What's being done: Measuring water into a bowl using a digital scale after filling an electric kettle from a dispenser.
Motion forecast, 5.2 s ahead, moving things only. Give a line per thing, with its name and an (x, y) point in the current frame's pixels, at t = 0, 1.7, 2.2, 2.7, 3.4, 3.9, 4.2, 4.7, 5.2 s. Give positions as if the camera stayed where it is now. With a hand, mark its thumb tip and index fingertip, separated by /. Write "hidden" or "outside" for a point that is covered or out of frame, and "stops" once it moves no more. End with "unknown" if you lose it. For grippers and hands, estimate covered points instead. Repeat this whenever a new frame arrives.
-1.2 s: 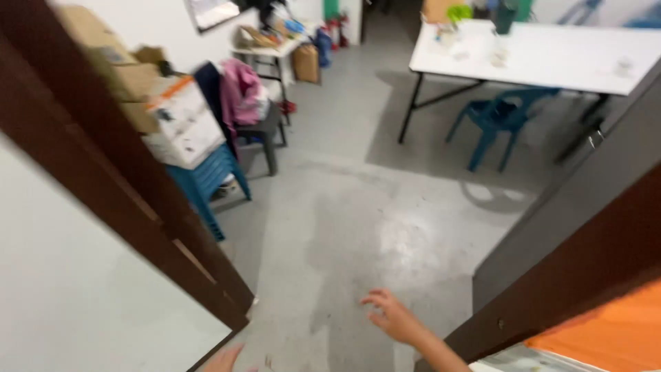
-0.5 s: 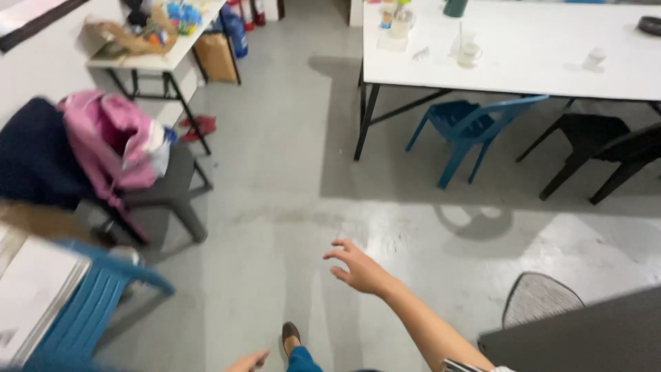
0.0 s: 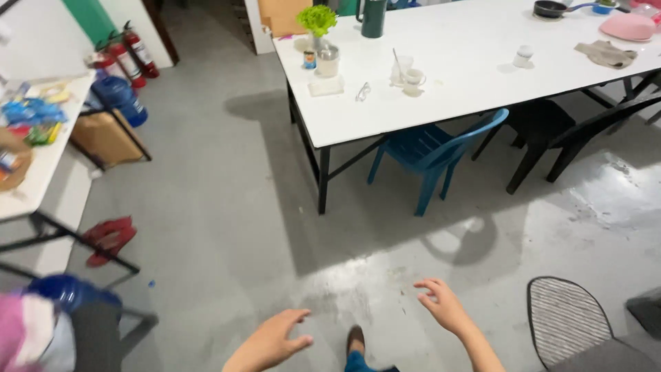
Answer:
dark green electric kettle: (373, 17) (373, 17) (373, 17) (383, 17) (336, 46) (304, 66) (289, 62) (277, 56) (236, 48)
left hand: (307, 336)/(304, 309) (305, 13)/(310, 7) (360, 17)/(359, 4) (375, 15)/(378, 16) (349, 36)/(355, 32) (306, 76)/(307, 75) (297, 78)/(302, 79) (261, 54)/(268, 51) (220, 53)/(223, 50)
right hand: (418, 295)/(415, 285) (358, 79)/(360, 82) unknown

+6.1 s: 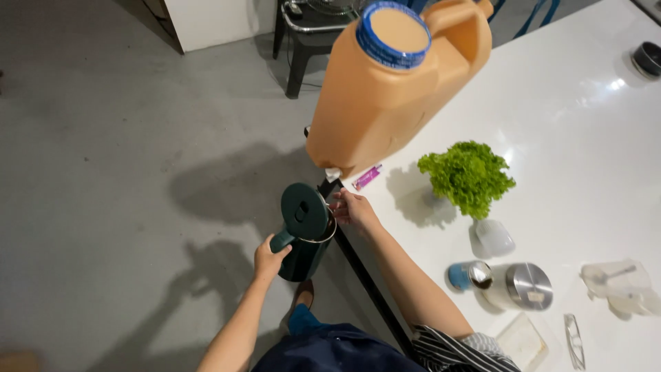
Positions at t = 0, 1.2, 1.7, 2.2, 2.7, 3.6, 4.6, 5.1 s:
dark green electric kettle: (306, 236) (314, 196) (317, 192) (324, 194) (315, 204) (308, 208) (296, 208) (296, 204)
left hand: (290, 242)/(280, 233) (296, 210)/(291, 198) (302, 213)/(294, 203) (317, 221)/(310, 221) (308, 228)/(301, 225) (300, 234)/(293, 228) (291, 233)/(284, 225) (291, 229)/(282, 225)
right hand: (343, 188)/(333, 194) (337, 202)/(335, 203) (338, 204)/(333, 210) (338, 199)/(335, 205) (346, 194)/(345, 184) (342, 181)/(342, 185) (337, 177)/(337, 177) (338, 176)/(339, 177)

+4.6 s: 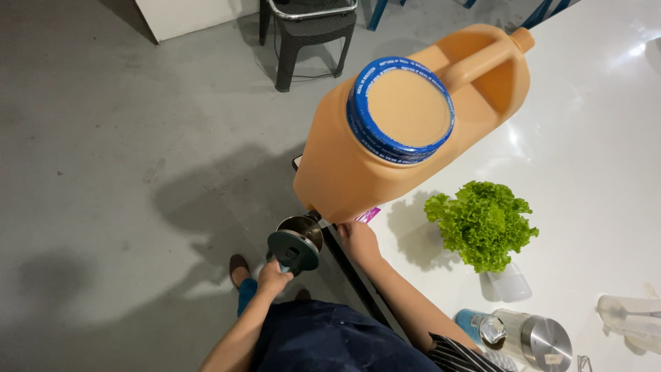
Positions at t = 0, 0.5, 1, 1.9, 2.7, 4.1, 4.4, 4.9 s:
left hand: (291, 275)/(284, 264) (291, 273)/(281, 268) (291, 275)/(281, 269) (290, 273)/(285, 266) (287, 274)/(281, 266) (287, 273)/(285, 261) (285, 272)/(283, 260) (277, 268)/(274, 256)
right hand: (340, 229)/(340, 227) (341, 228)/(342, 227) (341, 230)/(342, 230) (340, 227)/(343, 229) (340, 228)/(342, 231) (337, 228)/(339, 228) (330, 234)/(334, 231) (336, 277)/(334, 272)

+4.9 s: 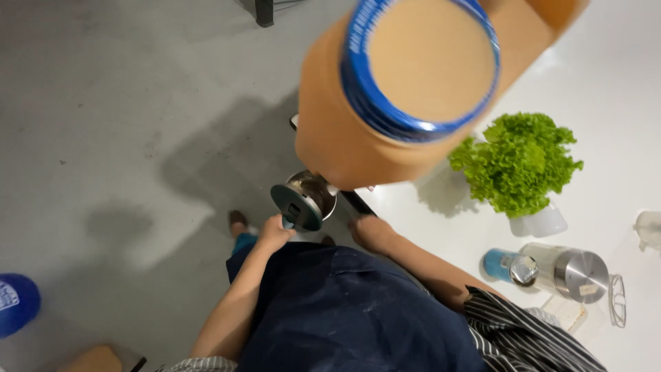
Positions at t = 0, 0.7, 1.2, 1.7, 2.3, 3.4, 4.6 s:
dark green electric kettle: (305, 202) (175, 137) (229, 29) outside outside outside outside
left hand: (294, 232)/(289, 220) (176, 175)/(179, 164) (200, 53)/(202, 49) outside outside outside outside
right hand: (355, 236)/(352, 230) (147, 91)/(160, 67) outside outside outside outside outside

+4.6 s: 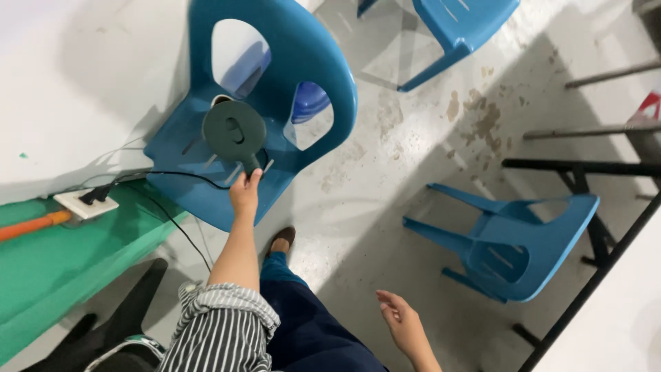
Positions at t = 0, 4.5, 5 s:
dark green electric kettle: (236, 132) hidden (232, 98)

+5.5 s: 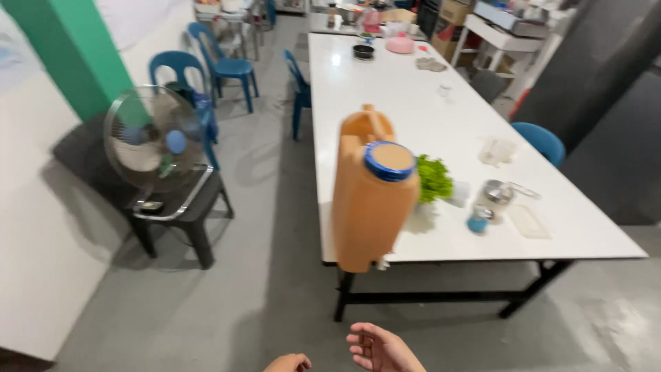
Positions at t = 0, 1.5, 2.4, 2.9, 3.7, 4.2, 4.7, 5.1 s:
left hand: (297, 371)/(300, 366) (198, 154)/(193, 160) (233, 109)/(231, 113) (228, 84)/(227, 87) (202, 85)/(200, 89) (196, 85)/(195, 90) (190, 96)/(190, 101) (185, 97)/(185, 101)
right hand: (371, 326)/(357, 330) (241, 139)/(234, 142) (252, 87)/(247, 90) (248, 70)/(244, 73) (207, 71)/(206, 76) (193, 84)/(195, 88) (186, 97)/(189, 97) (180, 99)/(187, 100)

